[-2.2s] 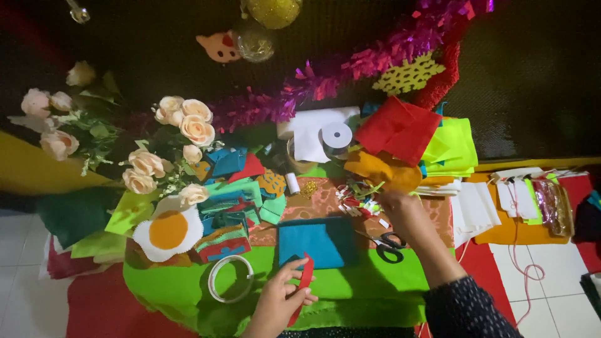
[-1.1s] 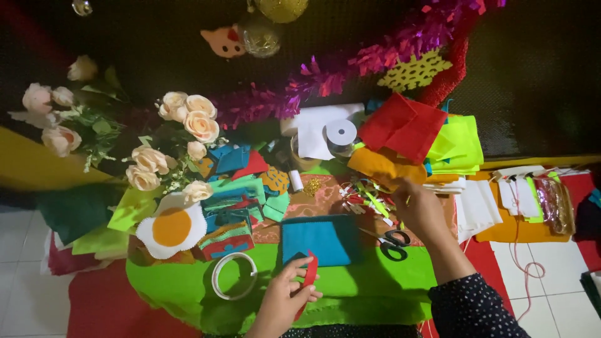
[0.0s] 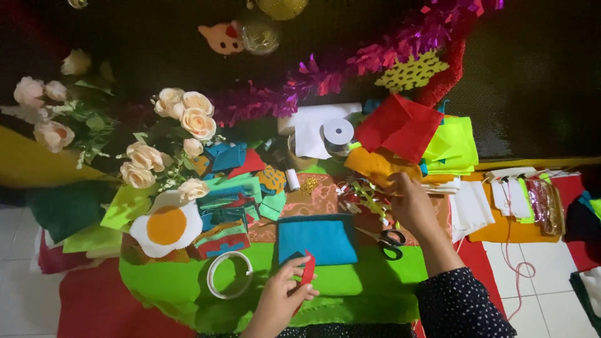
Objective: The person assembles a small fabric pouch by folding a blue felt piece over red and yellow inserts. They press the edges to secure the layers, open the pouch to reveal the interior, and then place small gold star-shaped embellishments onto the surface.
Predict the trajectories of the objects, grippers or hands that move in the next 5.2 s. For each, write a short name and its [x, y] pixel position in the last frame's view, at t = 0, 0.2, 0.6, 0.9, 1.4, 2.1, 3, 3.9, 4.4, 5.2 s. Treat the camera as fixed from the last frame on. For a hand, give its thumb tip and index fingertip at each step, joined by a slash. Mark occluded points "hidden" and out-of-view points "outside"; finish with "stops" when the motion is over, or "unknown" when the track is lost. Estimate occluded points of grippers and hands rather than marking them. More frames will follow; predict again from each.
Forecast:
bunch of colorful felt scraps: [362, 195] [362, 195] [362, 195] [362, 195] [362, 195] [362, 197] [358, 195] [365, 199] [366, 201] [382, 204]
right hand: [397, 200]/[393, 180] [402, 196]/[396, 173] [401, 195]/[396, 177] [400, 196]/[395, 183] [394, 199]/[388, 188] [392, 198]/[389, 187] [374, 192]/[375, 180] [377, 177]/[379, 166] [377, 185]/[379, 177] [351, 174]/[352, 162]

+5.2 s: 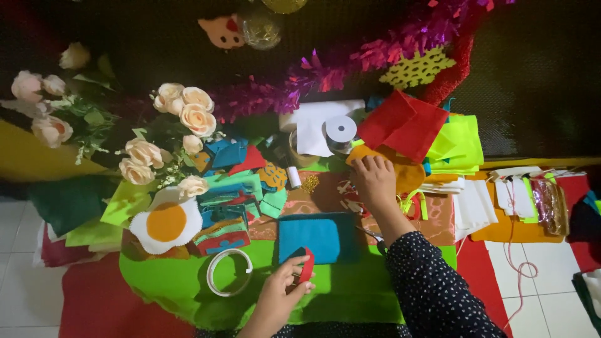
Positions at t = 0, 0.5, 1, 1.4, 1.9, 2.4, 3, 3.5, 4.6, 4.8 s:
red felt strip: [307, 269] [306, 267] [309, 272] [305, 274] [305, 273] [304, 272] [301, 275] [301, 274] [294, 279] [296, 277]
left hand: [307, 287]/[306, 257] [306, 286]/[305, 255] [310, 289]/[312, 260] [304, 291]/[305, 261] [305, 291]/[305, 263] [303, 291]/[305, 261] [295, 293]/[300, 266] [291, 295]/[291, 262] [289, 299]/[291, 271] [291, 296]/[293, 270]
right hand: [353, 171]/[353, 159] [367, 196]/[369, 190] [346, 218]/[340, 200] [333, 204]/[336, 185] [335, 181]/[335, 169] [347, 182]/[346, 176] [359, 208]/[353, 197] [359, 221]/[352, 200] [338, 230]/[338, 216] [337, 229]/[340, 210]

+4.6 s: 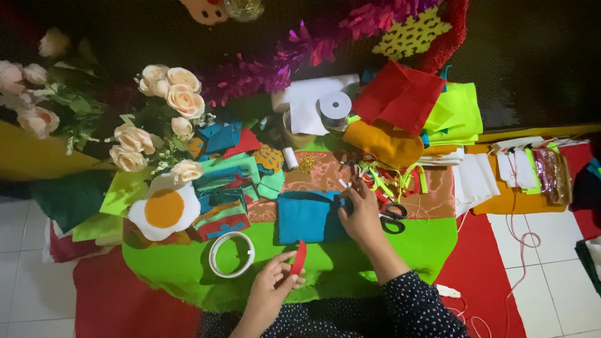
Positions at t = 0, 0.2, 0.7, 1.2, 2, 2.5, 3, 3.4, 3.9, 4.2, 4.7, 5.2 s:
black-handled scissors: [388, 217] [388, 217] [388, 217] [388, 217] [388, 217] [388, 217] [388, 217] [388, 217] [388, 217] [386, 212] [391, 222] [383, 231]
left hand: [295, 280]/[295, 254] [296, 278]/[297, 253] [302, 264]/[304, 241] [300, 259]/[301, 237] [299, 258]/[300, 236] [297, 257]/[298, 246] [297, 257]/[297, 244] stops
right hand: [341, 211]/[341, 198] [340, 211]/[342, 191] [354, 189]/[349, 179] [339, 183]/[335, 171] [353, 191]/[340, 177] [345, 215]/[340, 192] [341, 212]/[334, 195] [344, 211]/[340, 203] [363, 210]/[359, 203] [394, 231]/[393, 212] [396, 238]/[401, 223] [417, 205]/[431, 183]

